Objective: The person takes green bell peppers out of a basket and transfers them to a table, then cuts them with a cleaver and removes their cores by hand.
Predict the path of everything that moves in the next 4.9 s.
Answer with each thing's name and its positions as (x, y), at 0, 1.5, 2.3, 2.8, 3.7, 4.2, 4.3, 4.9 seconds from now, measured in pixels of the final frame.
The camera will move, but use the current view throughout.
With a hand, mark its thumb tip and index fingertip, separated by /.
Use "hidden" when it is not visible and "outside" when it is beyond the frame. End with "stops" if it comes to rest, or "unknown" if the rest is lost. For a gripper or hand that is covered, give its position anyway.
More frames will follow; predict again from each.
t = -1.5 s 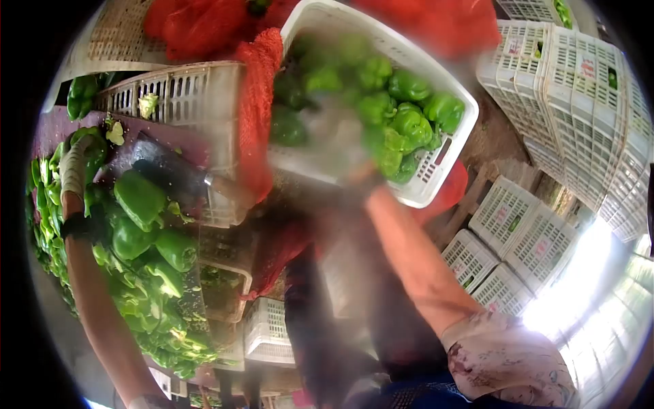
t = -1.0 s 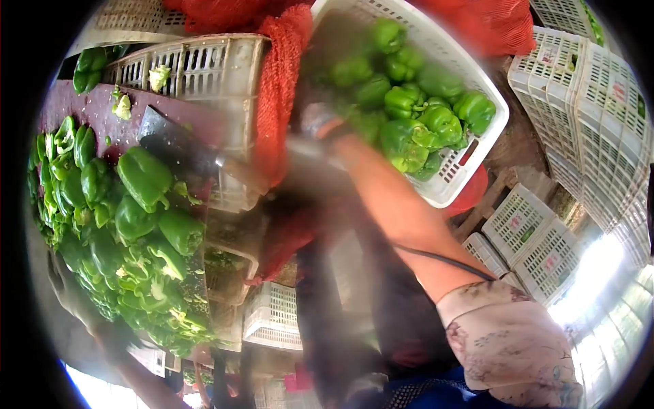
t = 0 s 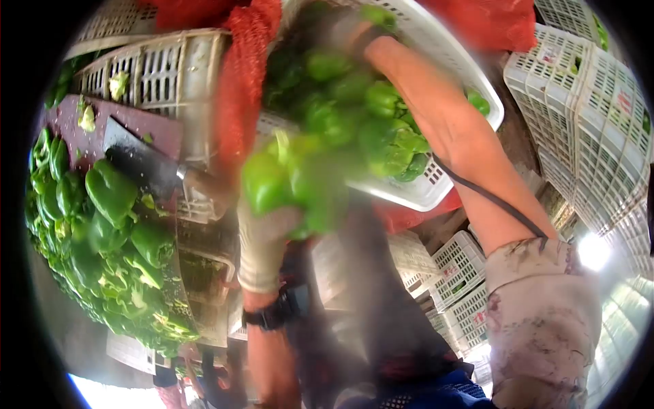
green bell pepper: hidden hidden hidden hidden hidden (114, 218) (96, 196) hidden
left hand: (295, 210)/(278, 156) (415, 148)/(403, 122) (106, 282)/(93, 270) (120, 298)/(114, 293) (56, 248)/(47, 240) (67, 275)/(67, 268) (94, 277)/(90, 263) (327, 111)/(317, 103)
right hand: (306, 32)/(305, 21) (433, 153)/(440, 125) (227, 277)/(221, 238) (412, 155)/(430, 138) (424, 127)/(431, 106) (290, 198)/(299, 142) (377, 133)/(396, 105) (381, 105)/(384, 93)

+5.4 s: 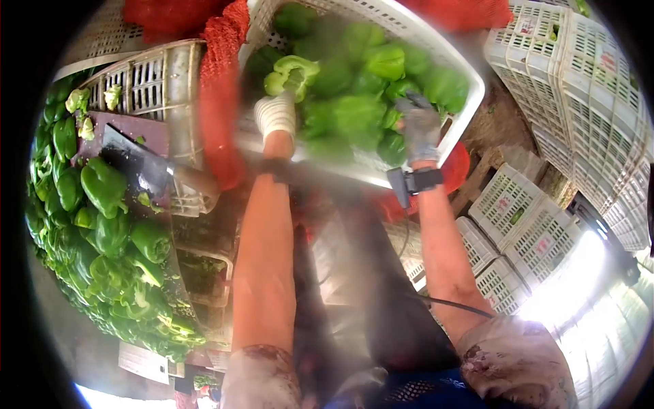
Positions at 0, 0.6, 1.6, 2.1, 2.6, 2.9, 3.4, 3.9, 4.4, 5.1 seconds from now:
green bell pepper: hidden (316, 102) (145, 226) (62, 280) hidden hidden hidden hidden hidden hidden
green bell pepper: hidden hidden hidden hidden hidden hidden hidden (289, 98) (104, 308) (115, 263)
large green bell pepper: hidden hidden hidden hidden (390, 60) (390, 60) (390, 60) (339, 67) (94, 197) (72, 195)
left hand: (292, 89)/(283, 98) (303, 111)/(297, 104) (142, 246)/(142, 212) (54, 280)/(46, 261) (122, 291)/(113, 275) (287, 89)/(282, 86) (306, 93)/(287, 99) (296, 105)/(280, 93) (105, 328)/(98, 303) (132, 250)/(105, 277)
right hand: (392, 100)/(397, 89) (308, 119)/(324, 93) (286, 148)/(284, 123) (380, 144)/(376, 131) (320, 75)/(318, 70) (322, 72)/(319, 68) (321, 84)/(314, 83) (362, 81)/(344, 72) (91, 211)/(78, 187) (287, 218)/(280, 189)

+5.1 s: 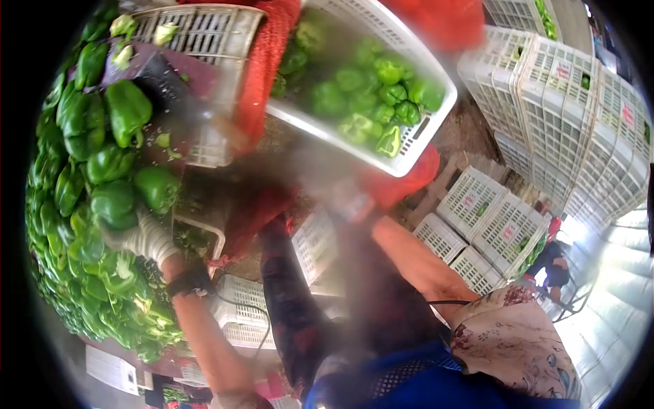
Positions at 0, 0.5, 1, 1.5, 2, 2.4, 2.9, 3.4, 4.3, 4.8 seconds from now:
green bell pepper: hidden hidden (321, 132) (345, 76) hidden hidden hidden hidden hidden hidden
green bell pepper: hidden hidden hidden hidden hidden (318, 79) (352, 100) (343, 150) (205, 225) (101, 331)
green bell pepper: hidden hidden (433, 89) (433, 89) (423, 90) (388, 113) (359, 133) (338, 197) (233, 289) (120, 351)
long green bell pepper: hidden hidden hidden (398, 66) (398, 66) (398, 66) (398, 66) (393, 61) (184, 124) (126, 97)
left hand: (136, 193)/(98, 217) (227, 179)/(209, 166) (300, 125)/(315, 119) (326, 113)/(325, 112) (315, 88)/(311, 90) (339, 81)/(343, 87) (336, 101)/(335, 100) (323, 139)/(319, 134) (246, 187)/(227, 165) (90, 312)/(85, 321)
right hand: (304, 175)/(299, 150) (313, 96)/(312, 89) (394, 78)/(405, 61) (357, 107)/(364, 89) (416, 95)/(433, 82) (389, 119)/(404, 99) (372, 154)/(376, 116) (394, 66)/(408, 54) (175, 152)/(187, 93) (116, 329)/(93, 313)

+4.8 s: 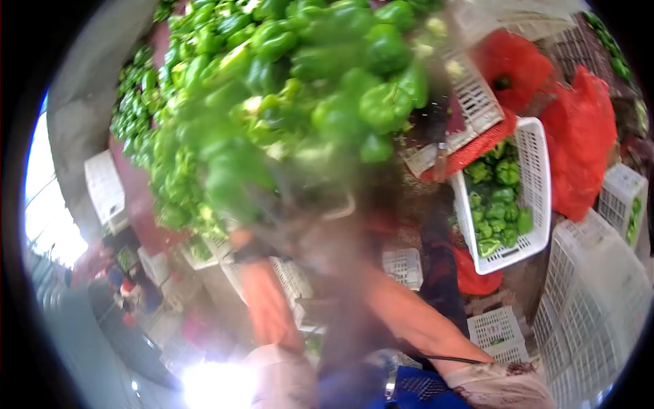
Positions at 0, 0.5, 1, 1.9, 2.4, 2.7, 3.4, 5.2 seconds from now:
green bell pepper: (233, 164) (237, 91) hidden hidden hidden hidden hidden hidden
lobed bright green bell pepper: (508, 172) (508, 172) (508, 172) (508, 167) (489, 218) (486, 230) (373, 229) hidden
left hand: (255, 144)/(218, 139) (262, 110)/(219, 105) (359, 160)/(334, 130) (470, 203)/(474, 189) (484, 193)/(489, 199) (479, 209)/(488, 213) (360, 208)/(375, 201) (231, 177)/(233, 171)
right hand: (273, 181)/(277, 149) (395, 136)/(408, 104) (392, 130)/(415, 110) (500, 168)/(514, 159) (518, 215)/(527, 216) (519, 214)/(527, 215) (447, 224)/(461, 196) (446, 236)/(449, 222)

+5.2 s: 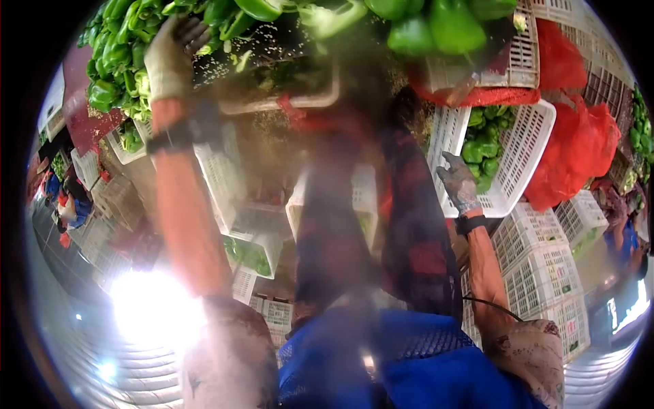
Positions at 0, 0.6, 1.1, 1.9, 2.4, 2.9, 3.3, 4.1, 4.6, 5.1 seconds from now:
cleaver with wooden handle: (491, 55) (491, 55) (491, 55) (491, 55) (491, 55) (491, 55) (491, 55) (492, 53) (509, 98) (489, 45)
white plastic crate: (332, 204) (332, 194) (338, 195) (359, 185) (358, 175) hidden hidden hidden hidden hidden
left hand: (195, 22)/(199, 18) (313, 176)/(306, 172) (316, 159)/(314, 159) (264, 199)/(262, 197) (247, 177)/(246, 177) (225, 151)/(226, 151) (183, 148)/(187, 146) (194, 142)/(196, 138) (392, 72)/(397, 49) (405, 57)/(408, 27)
right hand: (441, 168)/(446, 154) (381, 192)/(386, 190) (368, 177)/(373, 174) (380, 156)/(384, 154) (407, 156)/(410, 155) (413, 141)/(416, 140) (436, 194)/(439, 192) (489, 76)/(489, 71) (476, 135)/(491, 131) (481, 107)/(486, 97)

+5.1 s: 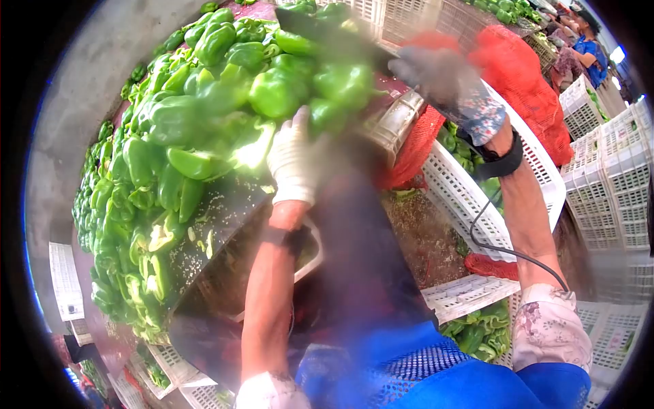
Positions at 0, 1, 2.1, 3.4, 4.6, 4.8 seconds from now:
cleaver with wooden handle: (337, 39) (364, 77) (364, 93) (346, 122) (248, 98) (179, 237)
green bell pepper: hidden hidden hidden hidden (177, 193) (163, 295)
left hand: (326, 135)/(304, 109) (349, 116)/(341, 82) (326, 134)/(301, 105) (300, 101)/(265, 70) (213, 202)/(158, 186) (180, 287)/(149, 289)
right hand: (396, 78)/(392, 74) (384, 86)/(387, 84) (376, 96)/(380, 96) (382, 165)/(369, 153) (283, 169)/(285, 160) (207, 251)/(203, 240)

